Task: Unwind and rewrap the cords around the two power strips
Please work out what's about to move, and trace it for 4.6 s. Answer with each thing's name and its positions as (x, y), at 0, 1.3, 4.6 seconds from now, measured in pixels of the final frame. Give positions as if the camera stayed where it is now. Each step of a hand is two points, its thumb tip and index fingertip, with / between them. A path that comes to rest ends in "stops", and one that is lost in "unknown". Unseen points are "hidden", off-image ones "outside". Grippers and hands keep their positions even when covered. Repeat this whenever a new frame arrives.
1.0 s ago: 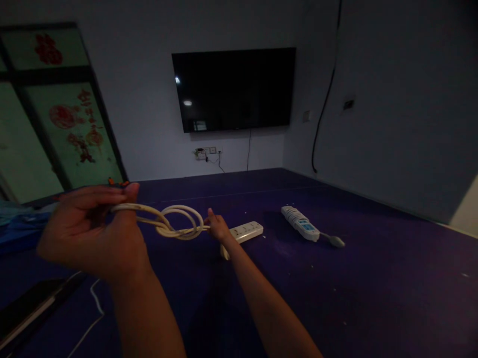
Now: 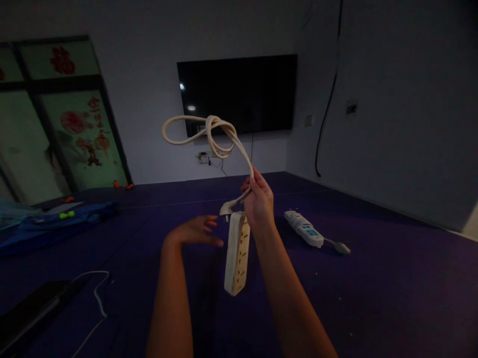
cream power strip with cord: (238, 253) (238, 214) (145, 244)
left hand: (221, 246)/(221, 220) (234, 222)/(239, 217) (160, 216)/(149, 219)
right hand: (250, 179)/(248, 167) (263, 183)/(256, 175) (281, 175)/(274, 178)

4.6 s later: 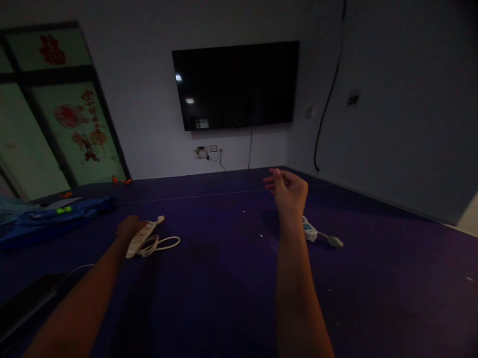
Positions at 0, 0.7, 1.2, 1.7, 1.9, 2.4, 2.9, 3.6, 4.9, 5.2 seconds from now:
white and blue power strip with cord: (307, 229) (307, 229) (307, 229) (307, 229) (307, 229) (288, 220) (275, 205) (248, 174) (252, 177) (245, 185)
left hand: (155, 211)/(144, 214) (209, 179)/(208, 189) (173, 175)/(173, 192) (177, 174)/(178, 191) (178, 175)/(180, 190) (175, 175)/(177, 190) (180, 175)/(182, 189) (252, 209)/(248, 203) (231, 189)/(230, 198) (221, 182)/(221, 192)
right hand: (274, 169)/(267, 173) (274, 173)/(268, 177) (270, 166)/(263, 174) (291, 182)/(290, 188) (288, 209)/(296, 205) (291, 227)/(303, 217) unknown

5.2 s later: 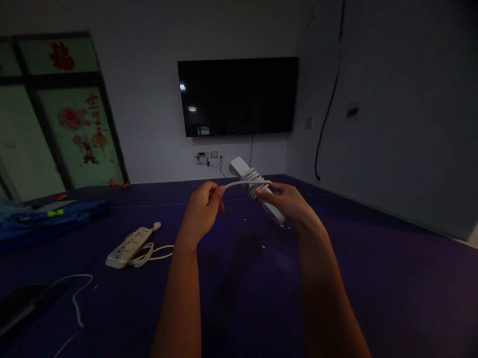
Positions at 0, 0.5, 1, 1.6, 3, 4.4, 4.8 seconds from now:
white and blue power strip with cord: (257, 190) (239, 225) (248, 204) (271, 179) (253, 188) (275, 180) (271, 179)
left hand: (224, 188)/(223, 198) (191, 183)/(192, 191) (189, 194)/(188, 205) (210, 215)/(211, 222) (222, 193)/(215, 199) (204, 200)/(198, 218) (209, 197)/(204, 210)
right hand: (254, 193)/(254, 191) (251, 248)/(229, 211) (255, 215)/(247, 185) (283, 167)/(261, 174) (248, 195)/(246, 188) (279, 178)/(268, 177) (274, 178)/(264, 178)

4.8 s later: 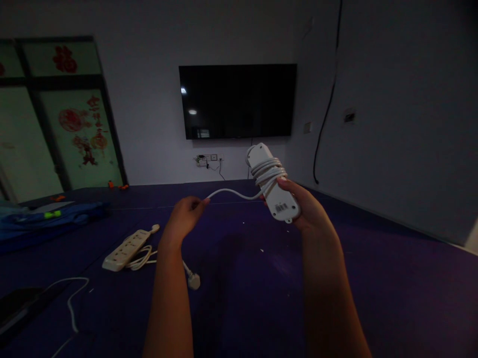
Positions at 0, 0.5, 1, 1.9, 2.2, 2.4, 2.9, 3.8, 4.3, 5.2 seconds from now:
white and blue power strip with cord: (273, 182) (259, 182) (246, 204) (267, 183) (262, 185) (258, 185) (260, 187) (249, 191) (258, 189) (244, 204)
left hand: (210, 199)/(205, 212) (240, 210)/(231, 210) (214, 188)/(203, 199) (213, 209)/(205, 210) (230, 209)/(221, 200) (241, 209)/(234, 199) (243, 201)/(241, 209) (200, 208)/(197, 220) (236, 205)/(234, 201) (195, 181)/(198, 192)
right hand: (275, 181)/(264, 181) (263, 182)/(256, 181) (248, 219)/(245, 184) (266, 185)/(262, 177) (261, 186)/(256, 176) (257, 189)/(253, 175) (257, 190)/(257, 175) (257, 212)/(249, 181) (257, 194)/(254, 178) (247, 223)/(247, 181)

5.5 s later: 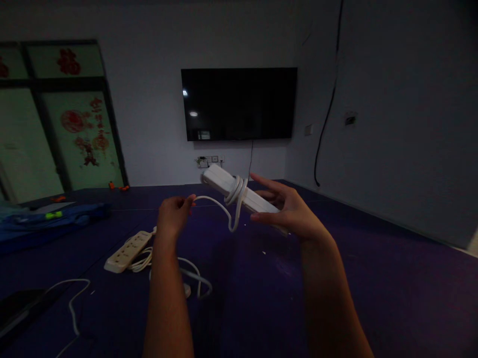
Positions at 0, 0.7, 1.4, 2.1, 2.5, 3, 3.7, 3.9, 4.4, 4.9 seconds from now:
white and blue power strip with cord: (246, 197) (261, 185) (240, 208) (254, 178) (246, 187) (233, 206) (249, 186) (249, 186) (239, 201) (285, 171)
left hand: (195, 196)/(194, 209) (242, 213)/(237, 200) (194, 187)/(195, 196) (242, 220)/(236, 203) (230, 193)/(227, 210) (192, 190)/(192, 207) (224, 214)/(216, 198) (242, 221)/(240, 220) (183, 183)/(189, 191) (186, 191)/(185, 198)
right hand: (251, 220)/(251, 175) (257, 190)/(268, 169) (250, 228)/(241, 193) (255, 203)/(259, 174) (249, 208)/(250, 181) (243, 226)/(236, 197) (249, 206)/(253, 179) (248, 205)/(252, 179) (249, 226)/(244, 192) (283, 182)/(283, 166)

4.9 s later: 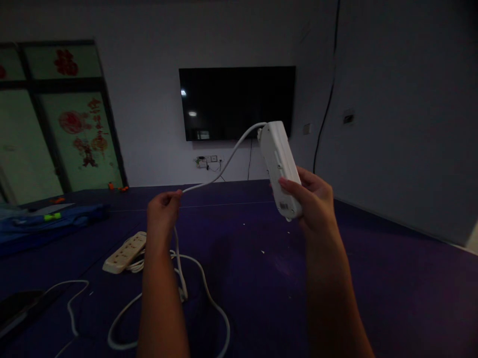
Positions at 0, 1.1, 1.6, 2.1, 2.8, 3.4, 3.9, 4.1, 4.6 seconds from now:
white and blue power strip with cord: (281, 170) (272, 246) (274, 257) (274, 268) (294, 252) (301, 262) (301, 274) (290, 280) (280, 267)
left hand: (183, 191)/(182, 198) (212, 269)/(221, 253) (196, 284)/(194, 285) (181, 279)/(179, 296) (181, 280)/(178, 299) (190, 202)/(180, 222) (193, 196)/(179, 219) (192, 199)/(179, 220) (172, 212)/(161, 224)
right hand: (279, 181)/(279, 166) (274, 244)/(271, 247) (278, 253)/(275, 260) (276, 257)/(278, 269) (289, 257)/(291, 248) (297, 259)/(290, 257) (222, 229)/(236, 188) (186, 207)/(184, 197) (325, 176)/(310, 188)

